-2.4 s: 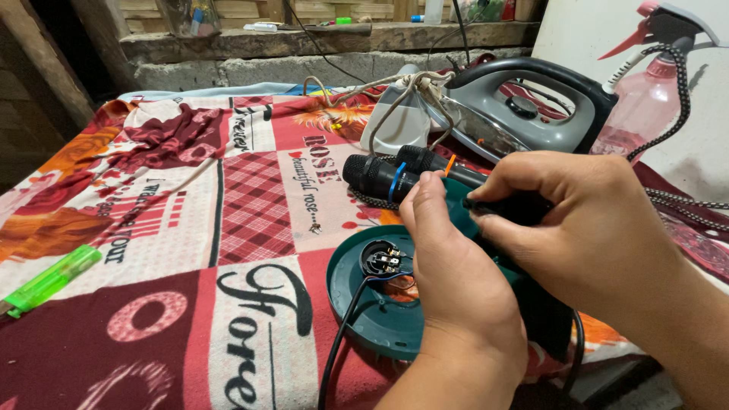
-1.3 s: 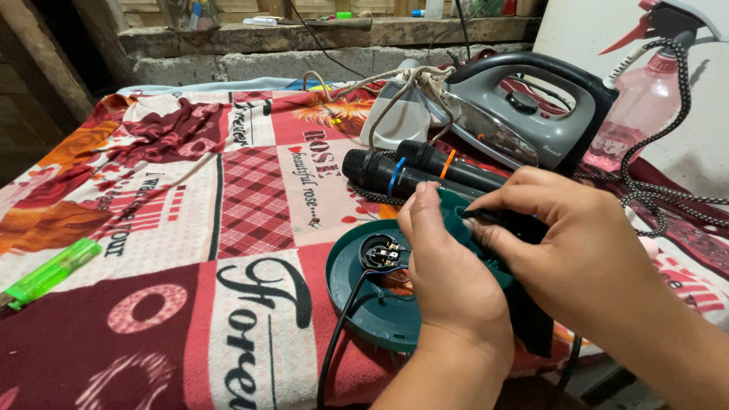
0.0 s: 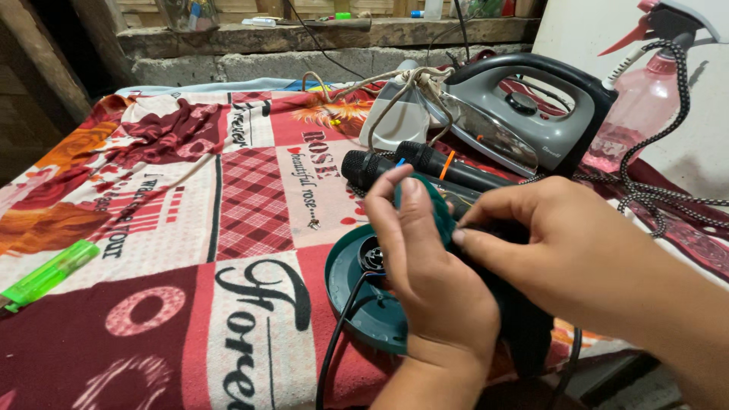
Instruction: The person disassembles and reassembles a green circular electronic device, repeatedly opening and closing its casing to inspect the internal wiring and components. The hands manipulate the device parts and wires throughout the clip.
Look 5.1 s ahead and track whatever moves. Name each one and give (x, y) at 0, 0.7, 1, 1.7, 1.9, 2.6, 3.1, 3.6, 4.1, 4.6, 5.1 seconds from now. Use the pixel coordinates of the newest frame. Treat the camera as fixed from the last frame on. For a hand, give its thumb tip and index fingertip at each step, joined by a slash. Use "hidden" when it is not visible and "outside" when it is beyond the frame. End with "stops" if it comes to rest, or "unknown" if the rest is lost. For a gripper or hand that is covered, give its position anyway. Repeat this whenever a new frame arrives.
small green round cover: (435, 214) (472, 218) (456, 218) (484, 269) (484, 275) (503, 276) (483, 250) (491, 273) (500, 285) (502, 287) (488, 236)
black cloth: (518, 313) (562, 261) (526, 237) (543, 307) (549, 317) (566, 332) (545, 307) (569, 340) (597, 338) (595, 333) (565, 266)
left hand: (401, 190)/(416, 174) (398, 188)/(461, 161) (403, 181)/(449, 170) (447, 200)/(488, 200) (457, 193)/(499, 196) (464, 209)/(511, 213) (443, 188)/(487, 189) (458, 200)/(501, 215) (466, 216)/(504, 217) (468, 208)/(512, 208) (431, 194)/(491, 185)
right hand: (478, 249)/(479, 247) (551, 151)/(534, 157) (479, 240)/(469, 213) (474, 235)/(469, 218) (482, 249)/(471, 238) (492, 241)/(504, 237) (513, 231)/(511, 219) (511, 245)/(486, 222) (521, 245)/(476, 232) (505, 255)/(480, 245) (560, 169)/(543, 176)

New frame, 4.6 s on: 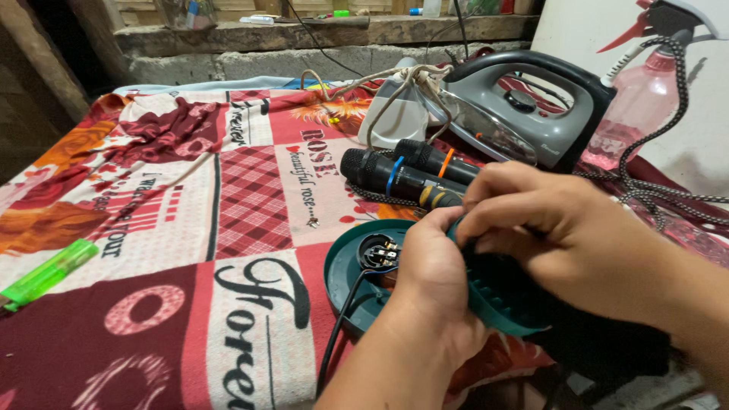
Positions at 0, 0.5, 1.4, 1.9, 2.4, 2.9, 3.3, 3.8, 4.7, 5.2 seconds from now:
small green round cover: (496, 285) (481, 233) (484, 246) (466, 237) (475, 239) (482, 238) (494, 267) (490, 267) (482, 233) (493, 227)
black cloth: (587, 330) (558, 263) (552, 290) (566, 246) (540, 284) (548, 280) (559, 278) (557, 298) (541, 283) (563, 249)
left hand: (462, 205)/(506, 206) (425, 191)/(485, 182) (435, 188)/(476, 186) (413, 182)/(456, 179) (438, 176)/(477, 184) (426, 193)/(463, 176) (429, 207)/(445, 205) (437, 215)/(469, 214) (419, 191)/(426, 174) (490, 217)/(474, 198)
right hand: (499, 253)/(473, 242) (554, 167)/(537, 173) (492, 218)/(515, 200) (561, 156)/(552, 161) (500, 217)/(496, 195) (528, 198)/(521, 178) (531, 245)/(509, 239) (537, 246)/(518, 243) (543, 193)/(520, 186) (555, 153)/(546, 149)

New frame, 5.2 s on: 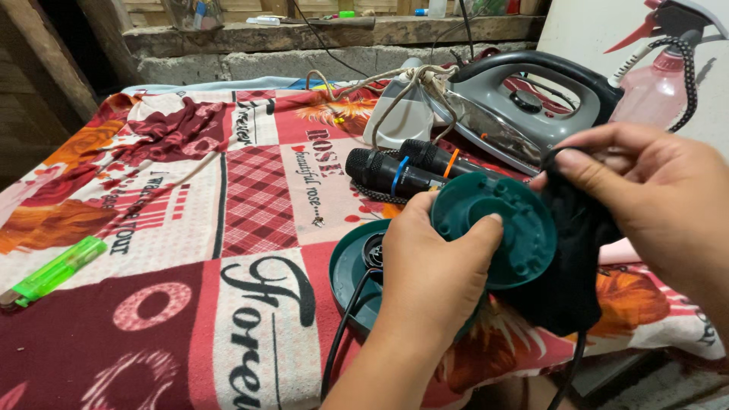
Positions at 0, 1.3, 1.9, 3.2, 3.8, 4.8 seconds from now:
small green round cover: (499, 228) (491, 245) (502, 252) (482, 226) (470, 233) (479, 250)
black cloth: (569, 251) (554, 256) (562, 274) (543, 244) (524, 264) (555, 256)
left hand: (496, 218)/(480, 199) (491, 248)/(476, 220) (493, 265)/(493, 227) (500, 232)/(476, 202) (492, 232)/(481, 225) (428, 186)/(492, 199)
right hand: (562, 154)/(552, 151) (534, 198)/(521, 188) (534, 216)/(528, 197) (530, 172)/(513, 163) (501, 212)/(493, 191) (530, 178)/(517, 172)

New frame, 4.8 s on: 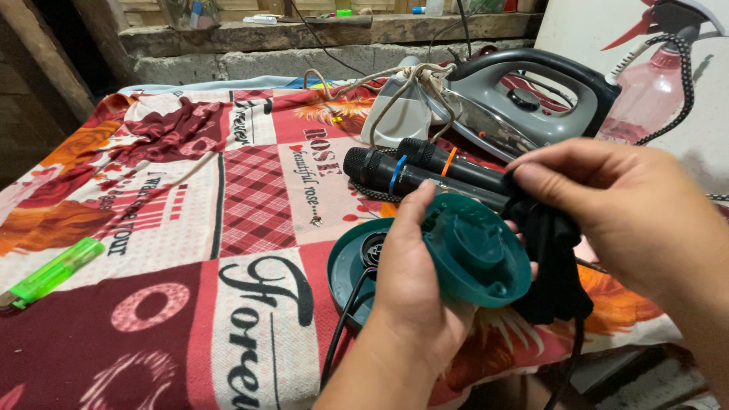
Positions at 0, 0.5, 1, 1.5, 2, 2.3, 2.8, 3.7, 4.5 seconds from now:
small green round cover: (475, 248) (462, 248) (474, 251) (444, 232) (442, 225) (439, 213) (437, 241) (428, 218) (425, 212)
black cloth: (551, 253) (520, 248) (536, 277) (521, 272) (507, 290) (508, 278) (507, 304) (474, 284) (501, 296)
left hand: (423, 184)/(488, 197) (415, 191)/(458, 189) (430, 187)/(472, 193) (397, 183)/(442, 176) (398, 177)/(442, 181) (399, 162)/(435, 171) (429, 191)/(442, 201) (386, 174)/(411, 178) (373, 161)/(410, 157)
right hand: (526, 175)/(512, 170) (497, 262)/(475, 241) (520, 240)/(494, 228) (521, 243)/(505, 236) (480, 284)/(465, 264) (484, 273)/(478, 201) (482, 283)/(456, 238) (474, 282)/(455, 218) (470, 268)/(471, 205)

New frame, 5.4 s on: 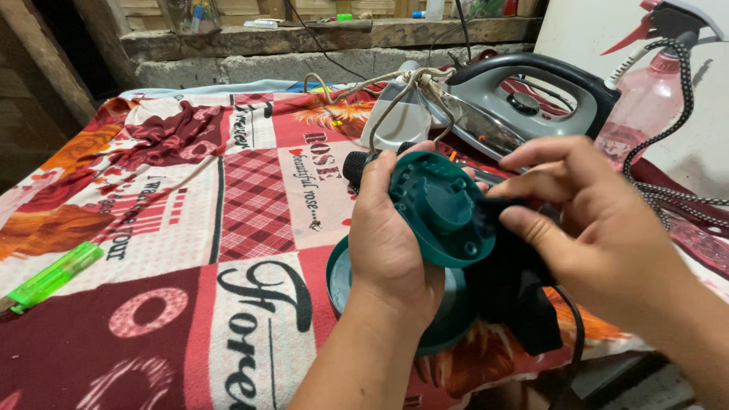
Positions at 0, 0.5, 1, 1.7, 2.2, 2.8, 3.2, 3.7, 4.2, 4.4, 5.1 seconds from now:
small green round cover: (441, 207) (441, 228) (435, 225) (429, 224) (430, 222) (339, 220) (297, 220) (319, 253) (269, 265) stops
black cloth: (515, 276) (512, 300) (494, 301) (491, 296) (553, 233) (509, 240) (509, 222) stops
black round connector with power cord: (367, 257) (367, 257) (367, 257) (367, 257) (367, 257) (367, 257) (370, 262) (383, 252) (398, 248) (402, 264) (395, 274)
left hand: (383, 148)/(435, 142) (401, 176)/(429, 180) (404, 174)/(431, 175) (393, 174)/(432, 176) (382, 160)/(459, 181) (324, 153)/(349, 176) (256, 171)/(283, 180) (276, 196)/(251, 193) (408, 240)/(416, 222) (415, 268)/(418, 240) (402, 246)/(394, 251)
right hand: (516, 220)/(516, 171) (499, 248)/(472, 196) (492, 259)/(473, 196) (478, 271)/(470, 188) (590, 126)/(598, 82) (474, 213)/(481, 200) (407, 255)/(411, 253) (425, 246)/(423, 243) (480, 244)/(487, 216) (486, 254)/(489, 229) (461, 266)/(453, 257)

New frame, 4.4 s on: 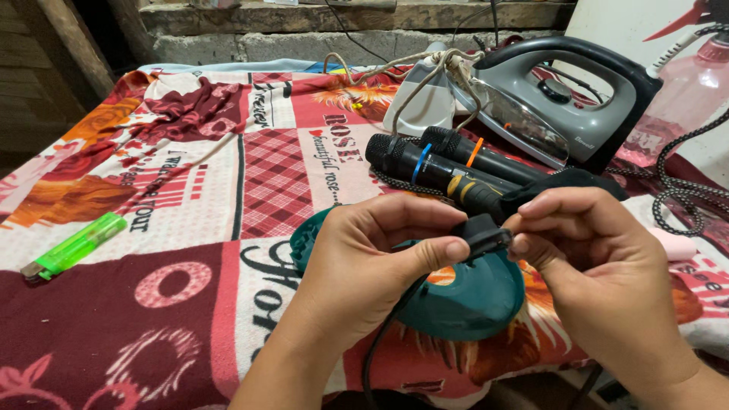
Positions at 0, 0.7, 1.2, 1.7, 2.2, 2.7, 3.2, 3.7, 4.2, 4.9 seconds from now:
large green round base: (459, 287) (459, 287) (448, 278) (474, 249) (482, 247) (470, 263) stops
black round connector with power cord: (483, 236) (458, 248) (450, 264) (467, 243) (469, 242) (460, 258) (457, 255) (454, 255) (458, 256) (461, 258)
left hand: (460, 249)/(461, 221) (443, 227)/(432, 232) (397, 276)/(361, 273) (400, 241)/(389, 238) (398, 237)/(390, 235) (418, 291)/(387, 241) (418, 276)/(406, 267) (394, 280)/(396, 248) (410, 276)/(409, 264) (370, 253)/(314, 196)
right hand: (525, 240)/(531, 214) (494, 252)/(486, 242) (469, 259)/(469, 264) (496, 242)/(496, 236) (499, 246)/(545, 188) (484, 260)/(501, 221) (479, 259)/(499, 231) (479, 255)/(499, 236) (480, 256)/(492, 230) (487, 254)/(510, 220)

